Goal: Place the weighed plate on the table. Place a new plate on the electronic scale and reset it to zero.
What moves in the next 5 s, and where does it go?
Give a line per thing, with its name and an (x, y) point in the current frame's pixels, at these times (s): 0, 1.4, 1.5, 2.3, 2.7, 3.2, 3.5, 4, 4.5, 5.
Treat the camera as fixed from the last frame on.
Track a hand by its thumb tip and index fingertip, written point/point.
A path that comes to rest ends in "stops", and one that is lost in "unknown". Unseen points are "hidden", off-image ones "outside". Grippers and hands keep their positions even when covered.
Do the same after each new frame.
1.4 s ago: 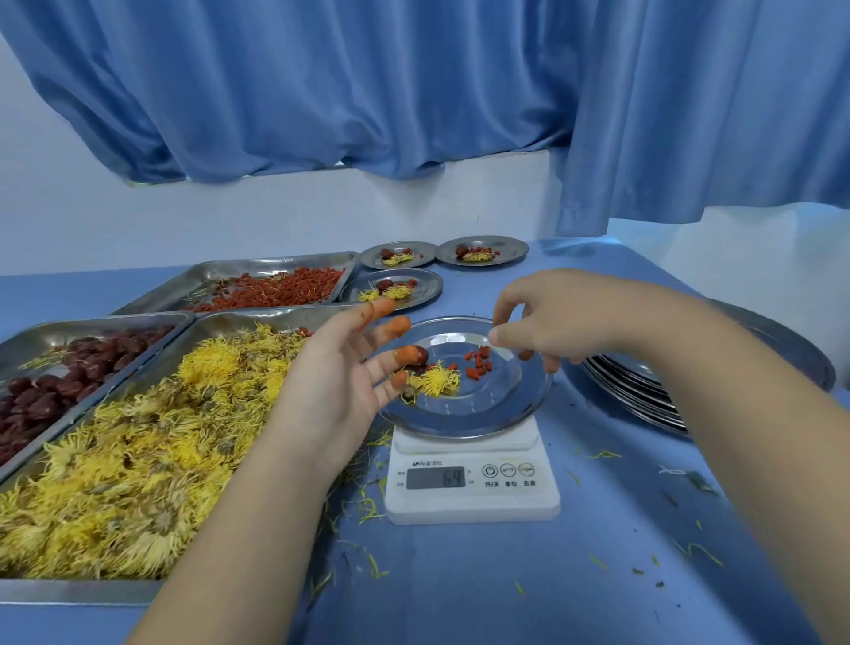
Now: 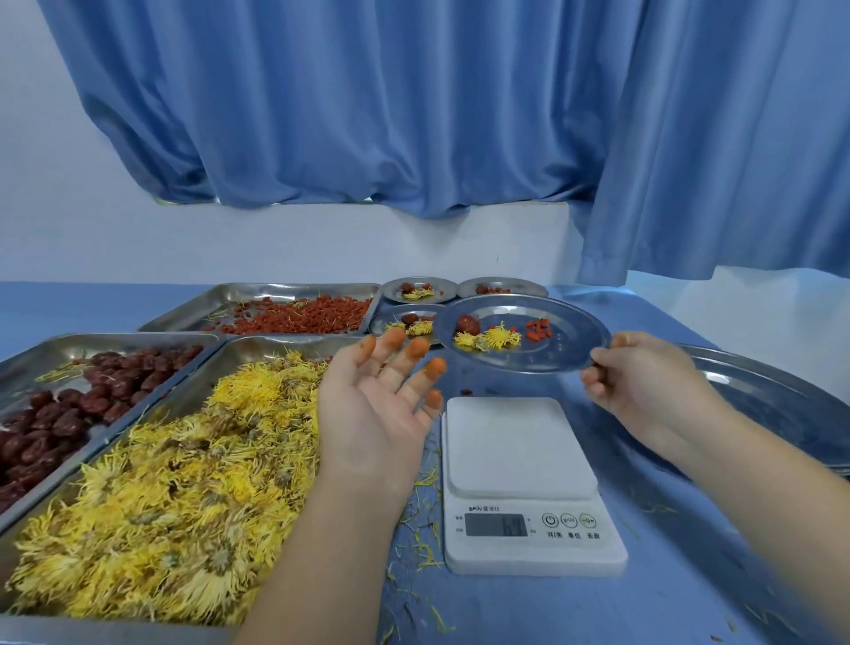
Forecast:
round steel plate: (750, 406) (750, 406) (750, 406) (750, 406) (729, 398) (731, 399) (718, 395) (561, 407) (532, 431) (521, 426)
left hand: (378, 337)/(409, 332) (362, 331)/(406, 313) (368, 331)/(410, 315) (422, 350)/(453, 337) (419, 349)/(447, 339) (421, 349)/(453, 343) (422, 349)/(454, 344) (375, 356)/(395, 344) (380, 355)/(401, 344) (383, 354)/(404, 345)
right hand: (591, 358)/(614, 351) (511, 345)/(515, 333) (516, 337)/(518, 331) (690, 409)/(684, 412) (706, 431)/(700, 429) (699, 427)/(688, 413) (704, 423)/(713, 422) (647, 453)/(642, 476) (615, 479)/(600, 496) (575, 504)/(587, 508)

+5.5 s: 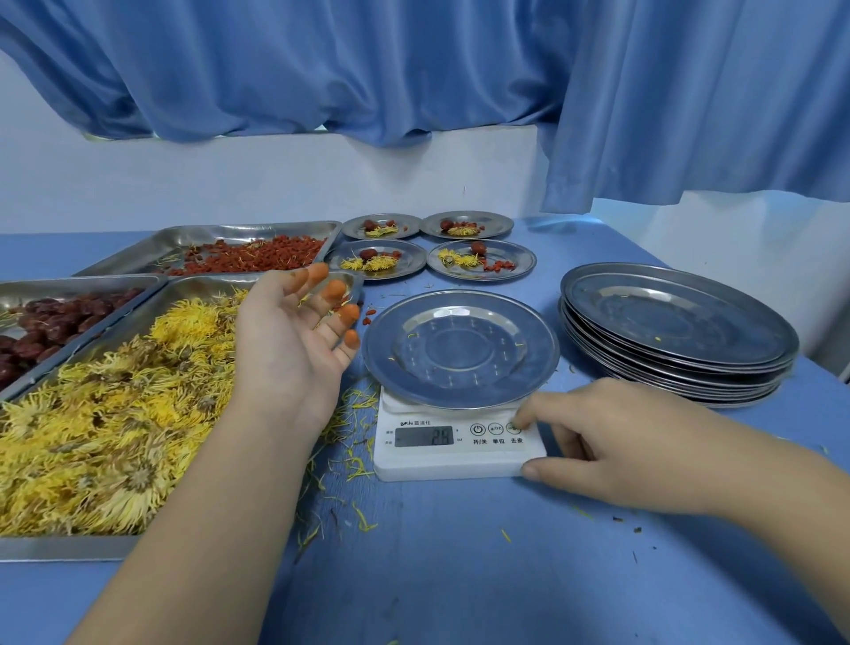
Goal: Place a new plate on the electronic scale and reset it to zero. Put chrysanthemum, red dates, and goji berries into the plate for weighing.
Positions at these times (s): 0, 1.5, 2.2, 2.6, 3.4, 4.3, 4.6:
yellow dried chrysanthemum flower: hidden hidden hidden (187, 321) (239, 286) (462, 343) (449, 353)
left hand: (308, 277)/(331, 268) (407, 288)/(424, 293) (194, 288)/(223, 267) (185, 329)/(205, 322) (231, 276)/(231, 282) (454, 342)/(477, 324) (435, 333)/(445, 315)
right hand: (527, 474)/(507, 422) (519, 330)/(504, 351) (493, 388)/(481, 397) (495, 386)/(482, 398) (507, 373)/(492, 385) (543, 346)/(526, 359) (526, 358)/(503, 371)

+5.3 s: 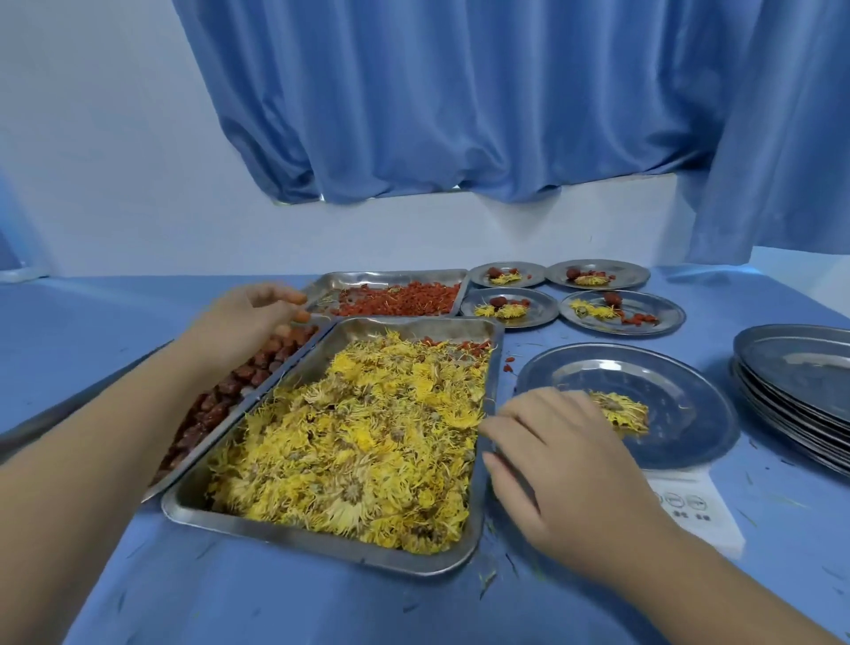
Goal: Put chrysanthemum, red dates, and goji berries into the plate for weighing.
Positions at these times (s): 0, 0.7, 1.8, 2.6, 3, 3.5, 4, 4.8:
dried red date: hidden (267, 370) (564, 355) (573, 378) stops
pinch of goji berries: hidden hidden hidden hidden hidden hidden (410, 311) (424, 289)
left hand: (295, 307)/(306, 305) (243, 376)/(274, 367) (575, 349)/(579, 350) (454, 295)/(457, 295) (403, 279)/(405, 281) (406, 312)/(410, 308) (403, 299)/(418, 305) (422, 294)/(436, 288)
right hand: (491, 448)/(489, 441) (485, 447)/(482, 450) (706, 332)/(688, 332) (590, 269)/(580, 288) (578, 291)/(572, 305) (580, 288)/(570, 292) (583, 286)/(574, 293) (589, 289)/(587, 307)

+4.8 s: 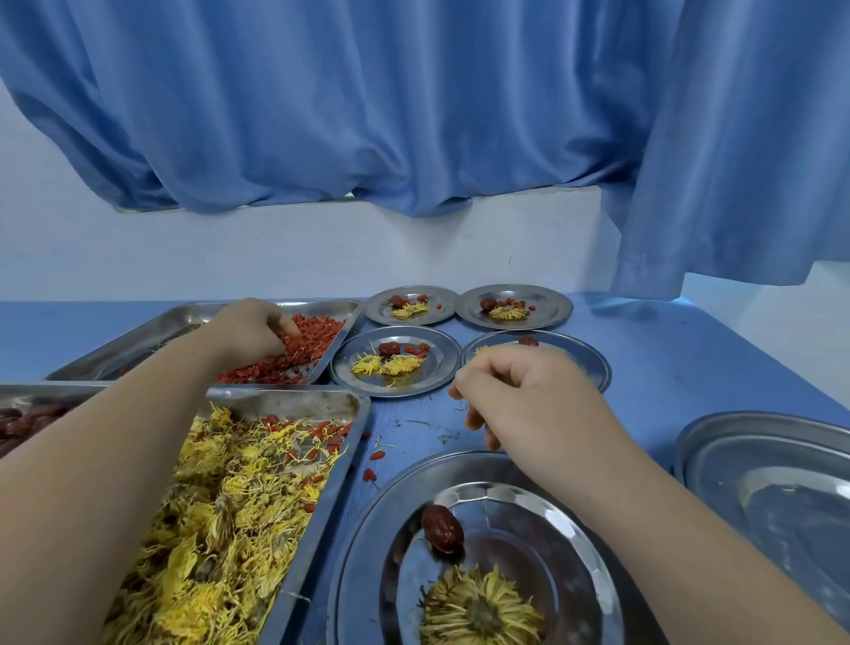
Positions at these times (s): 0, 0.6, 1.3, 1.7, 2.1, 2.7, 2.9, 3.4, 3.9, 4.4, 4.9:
pinch of goji berries: (283, 338) (430, 412) (508, 532) stops
left hand: (275, 346)/(294, 338) (420, 419)/(447, 395) (504, 488)/(513, 468) (480, 451)/(490, 441) (382, 333)/(383, 312) (303, 323)/(296, 315) (289, 337)/(297, 313) (299, 342)/(290, 319) (297, 338)/(293, 314) (287, 333)/(298, 320) (296, 343)/(295, 318)
right hand: (466, 378)/(466, 402) (500, 310)/(487, 338) (537, 338)/(541, 375) (531, 363)/(535, 394) (515, 361)/(529, 397) (500, 364)/(512, 399) (499, 362)/(513, 400) (485, 373)/(503, 412) (482, 380)/(495, 418) (479, 379)/(509, 424) (473, 382)/(500, 425)

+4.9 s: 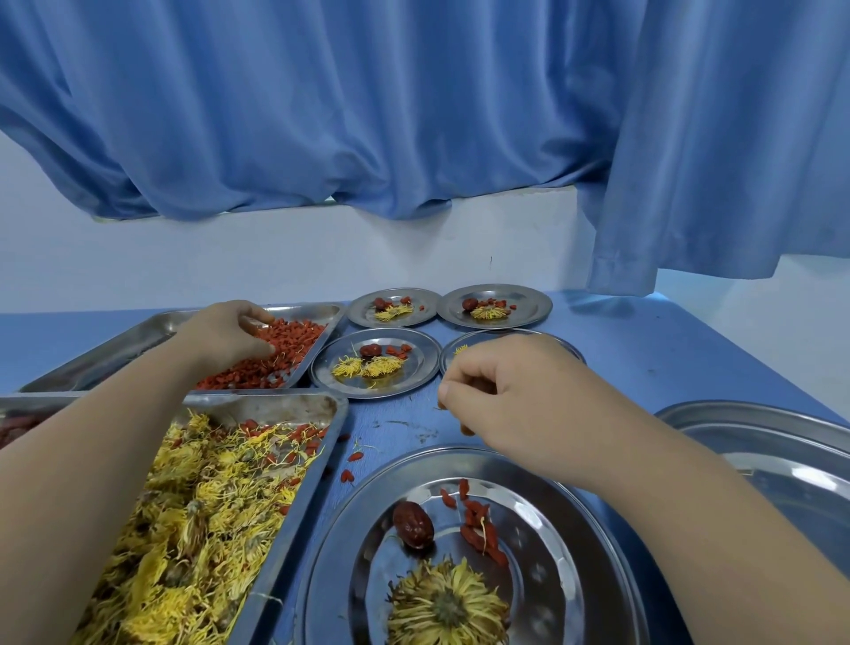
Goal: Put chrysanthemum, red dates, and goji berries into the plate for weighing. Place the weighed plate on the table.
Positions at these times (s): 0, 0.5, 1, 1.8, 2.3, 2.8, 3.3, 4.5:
round steel plate: (470, 581) (470, 581) (470, 581) (470, 581) (470, 581) (470, 581) (467, 567) (727, 341)
yellow dried chrysanthemum flower: (448, 609) (448, 609) (448, 609) (448, 609) (448, 609) (448, 609) (448, 609) (727, 357)
dried red date: (413, 524) (413, 524) (413, 524) (413, 524) (413, 524) (413, 524) (413, 524) (653, 295)
pinch of goji berries: (477, 525) (477, 525) (477, 525) (477, 525) (477, 525) (477, 525) (477, 525) (738, 307)
left hand: (275, 347)/(274, 322) (257, 332)/(270, 323) (249, 319)/(257, 304) (255, 322)/(266, 308) (299, 348)/(328, 346) (310, 442)/(348, 433) (259, 540)/(290, 500) (420, 270)/(469, 249)
right hand: (440, 379)/(466, 420) (437, 378)/(452, 415) (435, 383)/(444, 419) (435, 384)/(448, 422) (437, 419)/(449, 452) (523, 598)/(509, 630) outside outside

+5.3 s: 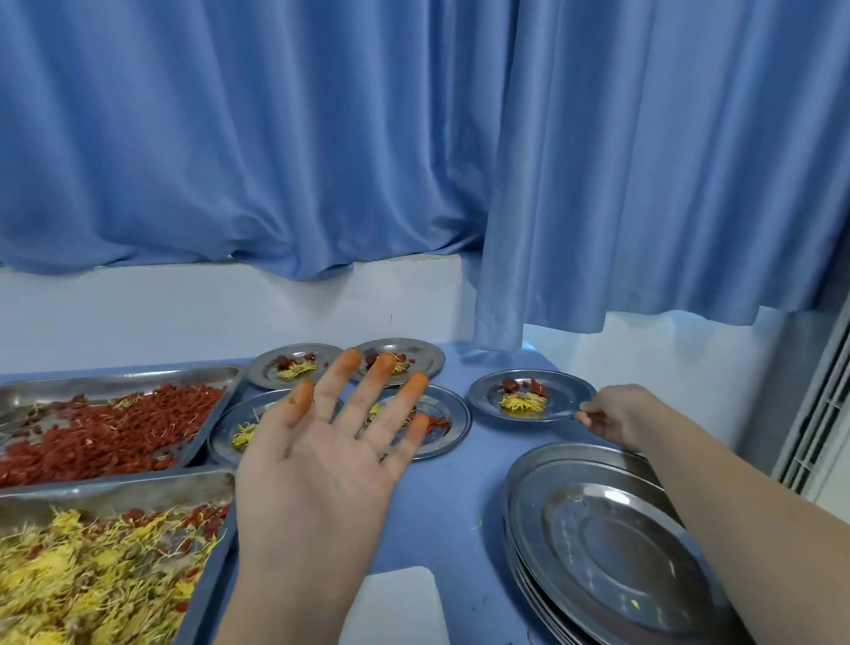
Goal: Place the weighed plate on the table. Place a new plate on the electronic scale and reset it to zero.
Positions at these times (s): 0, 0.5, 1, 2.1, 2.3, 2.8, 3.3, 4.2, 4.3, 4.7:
round steel plate: (531, 395) (498, 370) (488, 360) stops
round steel plate: (631, 552) (631, 552) (631, 552) (631, 552) (631, 552) (631, 552) (629, 530) (405, 582) (387, 599) (382, 608)
yellow dried chrysanthemum flower: (523, 402) (492, 373) (479, 365) stops
dried red date: (510, 386) (490, 362) (475, 353) hidden hidden hidden (475, 364) stops
pinch of goji berries: (535, 388) (511, 367) (495, 357) hidden hidden (496, 358) stops
left hand: (320, 377)/(369, 345) (316, 393)/(371, 361) (334, 409)/(384, 375) (432, 392)/(476, 362) (487, 398)/(531, 360) (331, 574)/(378, 510) outside/(282, 575) outside outside outside
right hand: (587, 412)/(587, 404) (531, 388)/(530, 372) (507, 370)/(513, 363) (526, 369)/(513, 363) (600, 426)/(580, 407) (616, 639)/(606, 582) outside outside outside outside

